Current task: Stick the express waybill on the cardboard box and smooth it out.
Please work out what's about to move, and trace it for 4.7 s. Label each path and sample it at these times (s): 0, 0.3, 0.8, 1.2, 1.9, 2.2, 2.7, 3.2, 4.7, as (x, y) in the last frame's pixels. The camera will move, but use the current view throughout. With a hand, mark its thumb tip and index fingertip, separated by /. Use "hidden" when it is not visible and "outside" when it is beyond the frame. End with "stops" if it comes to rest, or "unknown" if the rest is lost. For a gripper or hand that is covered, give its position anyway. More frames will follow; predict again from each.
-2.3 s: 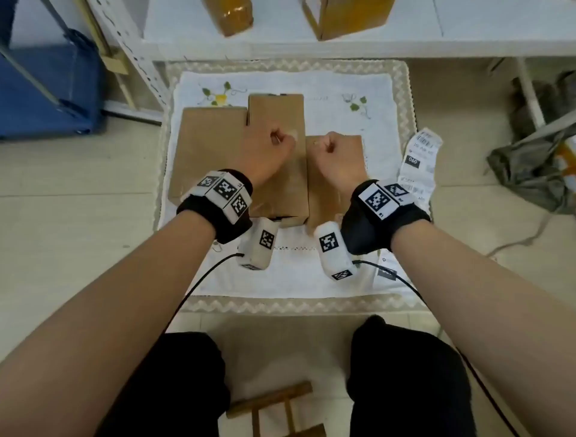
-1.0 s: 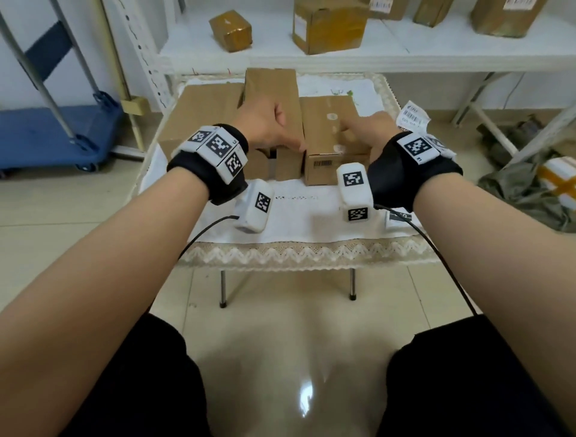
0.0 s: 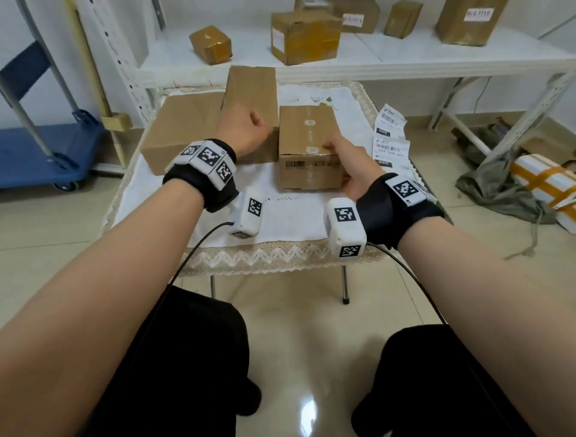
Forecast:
small taped cardboard box with printed barcode: (310, 146) (313, 149) (335, 147) stops
white express waybill marked 060: (386, 207) (386, 207) (386, 207) (386, 207) (390, 203) (380, 208) (387, 209) (388, 166) (396, 149)
left hand: (266, 127)/(265, 131) (283, 116)/(282, 122) (356, 118)/(350, 124) (401, 182)/(400, 165) (394, 204)/(396, 175) (415, 192)/(402, 183) (401, 215)/(396, 208) (397, 156)/(386, 154) (400, 139)/(384, 152)
right hand: (319, 139)/(328, 152) (332, 149)/(336, 152) (399, 126)/(390, 124) (419, 161)/(419, 158) (403, 173)/(401, 162) (404, 175)/(395, 158) (396, 165)/(393, 162) (391, 138)/(388, 148) (386, 161)/(383, 149)

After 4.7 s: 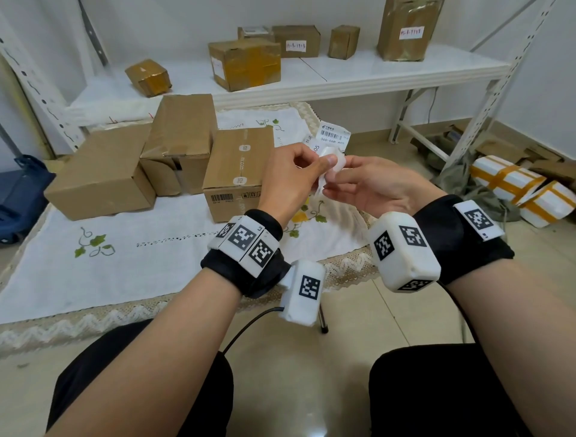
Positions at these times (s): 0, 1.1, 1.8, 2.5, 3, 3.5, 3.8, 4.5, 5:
white express waybill marked 060: (329, 166) (323, 164) (322, 154) (326, 172) (323, 173) (319, 168) (316, 164) (317, 161) (315, 159)
white waybill backing paper: hidden hidden hidden hidden hidden hidden (337, 165) (338, 159) (342, 152)
left hand: (334, 155)/(322, 170) (317, 150)/(313, 159) (314, 141)/(314, 155) (320, 153)/(313, 160) (317, 155)/(311, 160) (307, 148)/(300, 154) (306, 144)/(300, 151) (307, 142)/(303, 150) (301, 142)/(298, 152)
right hand: (324, 179)/(321, 166) (329, 176)/(320, 164) (324, 161)/(319, 158) (323, 158)/(322, 161) (335, 154)/(338, 158) (325, 162)/(326, 161) (324, 179)/(321, 166) (332, 167)/(332, 165) (330, 172)/(334, 168)

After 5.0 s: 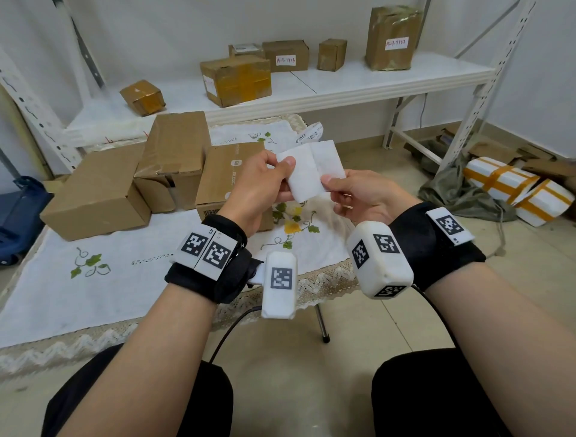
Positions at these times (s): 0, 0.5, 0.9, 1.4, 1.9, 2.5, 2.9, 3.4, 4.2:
white express waybill marked 060: (304, 171) (304, 176) (303, 186) (306, 186) (296, 173) (297, 175) (294, 172) (297, 187) (295, 185)
white waybill backing paper: (330, 163) (334, 169) (326, 197) (334, 196) (330, 175) (339, 169) (337, 169) (329, 204) (332, 202)
left hand: (289, 155)/(286, 166) (289, 158)/(284, 167) (298, 169)/(286, 174) (294, 167)/(282, 173) (278, 155)/(275, 165) (277, 158)/(276, 164) (275, 156)/(270, 164) (286, 167)/(279, 172) (282, 162)/(278, 167)
right hand: (320, 183)/(323, 179) (326, 182)/(332, 178) (315, 174)/(315, 176) (328, 178)/(326, 181) (316, 177)/(320, 176) (335, 180)/(336, 172) (325, 173)/(332, 171) (319, 179)/(314, 179) (318, 178)/(318, 176)

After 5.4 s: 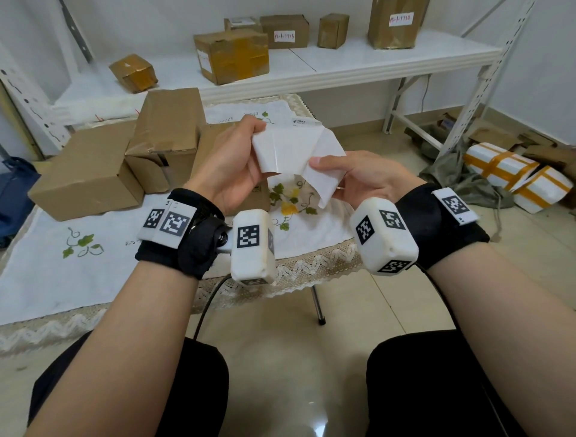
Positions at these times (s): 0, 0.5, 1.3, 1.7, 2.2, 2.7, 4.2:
white express waybill marked 060: (284, 150) (284, 155) (277, 157) (273, 157) (270, 156) (239, 128) (223, 92)
white waybill backing paper: (327, 169) (328, 175) (330, 180) (334, 179) (338, 180) (324, 179) (268, 146)
left hand: (264, 125)/(270, 125) (267, 127)/(272, 132) (259, 128)/(263, 132) (253, 128)/(260, 130) (246, 124)/(250, 128) (217, 105)/(225, 106) (247, 98)/(222, 78)
right hand: (309, 164)/(309, 163) (307, 183)/(304, 168) (311, 193)/(310, 180) (308, 189)/(314, 182) (309, 191)/(317, 187) (312, 165)/(316, 167) (234, 69)/(240, 86)

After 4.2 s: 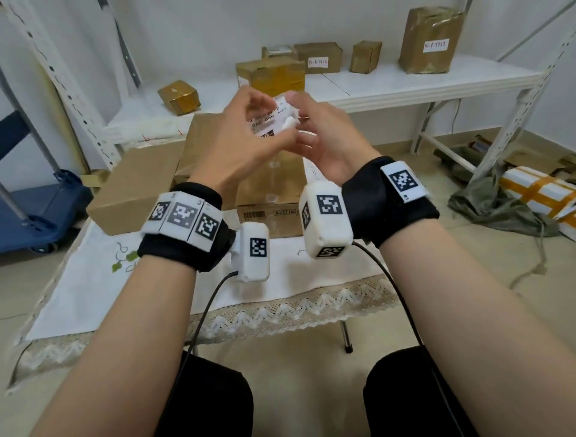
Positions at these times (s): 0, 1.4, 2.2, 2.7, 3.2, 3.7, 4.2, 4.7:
white express waybill marked 060: (275, 120) (272, 157) (273, 163) (273, 168) (273, 172) (267, 173) (271, 170) (274, 176)
left hand: (300, 127)/(275, 106) (256, 160)/(256, 153) (262, 171)/(263, 160) (261, 175)/(264, 163) (264, 175)/(264, 165) (261, 173)/(262, 166) (269, 174)/(267, 169) (273, 181)/(267, 173)
right hand: (286, 98)/(289, 113) (283, 164)/(266, 140) (283, 167)/(266, 148) (269, 172)/(256, 157) (286, 161)/(267, 169) (264, 177)/(273, 179) (272, 174)/(281, 171) (283, 187)/(278, 175)

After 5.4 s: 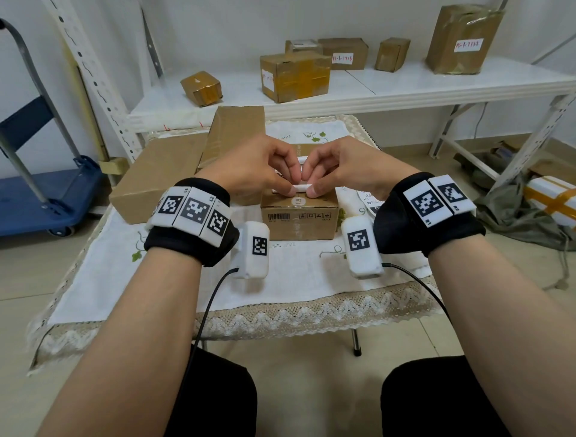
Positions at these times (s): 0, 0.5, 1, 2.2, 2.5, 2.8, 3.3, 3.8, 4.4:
small taped cardboard box with printed barcode: (301, 196) (301, 196) (301, 196) (299, 188) (302, 184) (308, 177) (311, 186) (328, 204) (320, 176)
white express waybill marked 060: (301, 180) (301, 179) (300, 179) (298, 173) (302, 172) (308, 175) (311, 193) (328, 204) (325, 176)
left hand: (295, 193)/(296, 180) (298, 187)/(293, 179) (293, 193)/(295, 178) (302, 177)/(279, 154) (306, 182)/(288, 144) (292, 174)/(260, 121) (300, 139)/(274, 128) (300, 143)/(293, 149) (310, 144)/(302, 151)
right hand: (310, 197)/(305, 180) (304, 179)/(308, 177) (303, 194)/(307, 172) (306, 171)/(331, 149) (310, 166)/(333, 150) (313, 152)/(327, 138) (318, 145)/(329, 133) (343, 146)/(343, 152) (316, 160)/(337, 93)

